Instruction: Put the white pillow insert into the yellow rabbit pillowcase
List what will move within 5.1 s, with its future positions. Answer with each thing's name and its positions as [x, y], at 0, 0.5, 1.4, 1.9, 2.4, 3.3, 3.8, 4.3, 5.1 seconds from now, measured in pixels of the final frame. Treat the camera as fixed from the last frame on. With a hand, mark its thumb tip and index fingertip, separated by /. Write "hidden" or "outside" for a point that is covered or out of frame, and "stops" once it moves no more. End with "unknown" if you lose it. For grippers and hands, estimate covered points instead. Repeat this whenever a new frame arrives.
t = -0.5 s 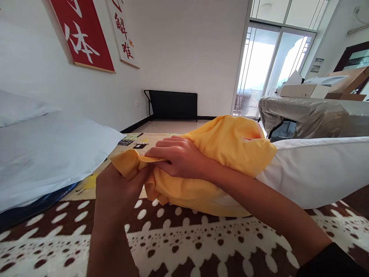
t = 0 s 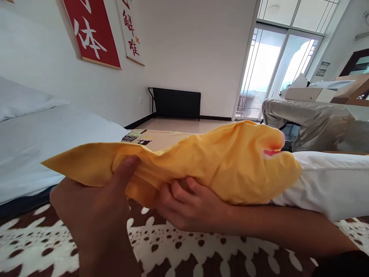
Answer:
yellow rabbit pillowcase: [199, 160] [194, 161] [199, 164] [199, 161] [210, 157] [203, 167] [201, 171] [202, 171] [210, 162]
white pillow insert: [317, 183] [320, 181] [317, 167] [313, 164] [311, 154] [308, 159] [306, 157] [305, 160] [283, 171]
left hand: [134, 153]/[118, 157] [132, 155]/[120, 157] [139, 164]/[139, 148] unknown
right hand: [167, 212]/[161, 198] [187, 213]/[177, 214] [215, 125]/[227, 136] [215, 122]/[226, 134] [227, 113]/[241, 124] [214, 125]/[227, 134] [208, 127]/[208, 136] [185, 135]/[191, 133] [228, 126]/[221, 123]

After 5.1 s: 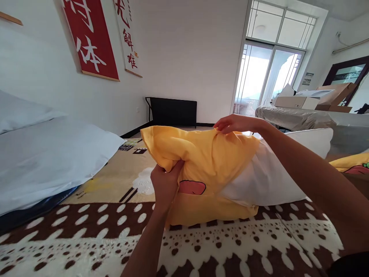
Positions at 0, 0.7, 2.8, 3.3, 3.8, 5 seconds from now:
yellow rabbit pillowcase: [205, 168] [206, 167] [143, 172] [141, 171] [131, 163] [135, 175]
white pillow insert: [268, 173] [271, 174] [259, 187] [272, 164] [276, 167] [260, 180]
right hand: [220, 135]/[214, 132] [228, 135]/[240, 137] [262, 133]/[258, 130] [225, 179]/[222, 183] [224, 172]/[228, 179] [234, 135]/[234, 137]

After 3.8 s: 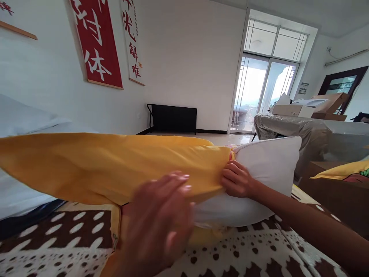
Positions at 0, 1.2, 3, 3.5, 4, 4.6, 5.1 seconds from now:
yellow rabbit pillowcase: [133, 169] [136, 181] [220, 164] [221, 169] [211, 165] [208, 167] [207, 162]
white pillow insert: [262, 173] [251, 186] [197, 214] [203, 211] [208, 205] [229, 213] [229, 213]
right hand: [222, 178]/[226, 186] [232, 143]/[232, 145] [204, 196]/[206, 198] [243, 167]/[246, 163] [241, 172]/[234, 166] [241, 180]/[232, 169] [262, 173]/[257, 175]

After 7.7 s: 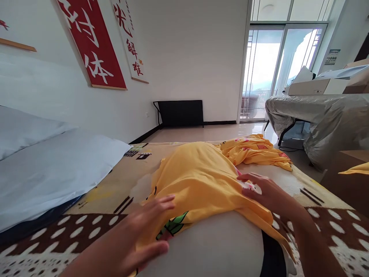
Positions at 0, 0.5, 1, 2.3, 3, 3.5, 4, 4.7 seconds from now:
yellow rabbit pillowcase: [199, 183] [196, 181] [195, 168] [197, 167] [196, 166] [195, 168] [195, 168] [195, 172]
left hand: [163, 238]/[172, 205] [157, 221]/[181, 204] [144, 191]/[143, 186] [142, 189]/[140, 190] [118, 177]/[117, 173] [99, 189]/[98, 179] unknown
right hand: [244, 192]/[237, 183] [252, 199]/[229, 197] [261, 170]/[255, 163] [272, 158]/[272, 161] [277, 157]/[278, 157] [272, 158]/[271, 155] [276, 164]/[276, 155] [262, 164]/[262, 156]

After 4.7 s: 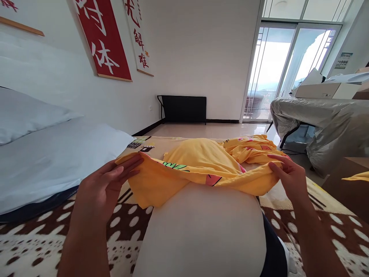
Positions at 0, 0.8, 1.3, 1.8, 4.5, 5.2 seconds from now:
yellow rabbit pillowcase: [202, 166] [198, 157] [193, 158] [196, 158] [194, 146] [194, 146]
white pillow insert: [208, 227] [208, 227] [208, 227] [208, 227] [190, 187] [199, 198]
left hand: [127, 164]/[132, 161] [155, 160]/[150, 150] [168, 172]/[165, 167] [163, 170]/[161, 169] unknown
right hand: [269, 163]/[269, 155] [237, 141]/[237, 132] unknown

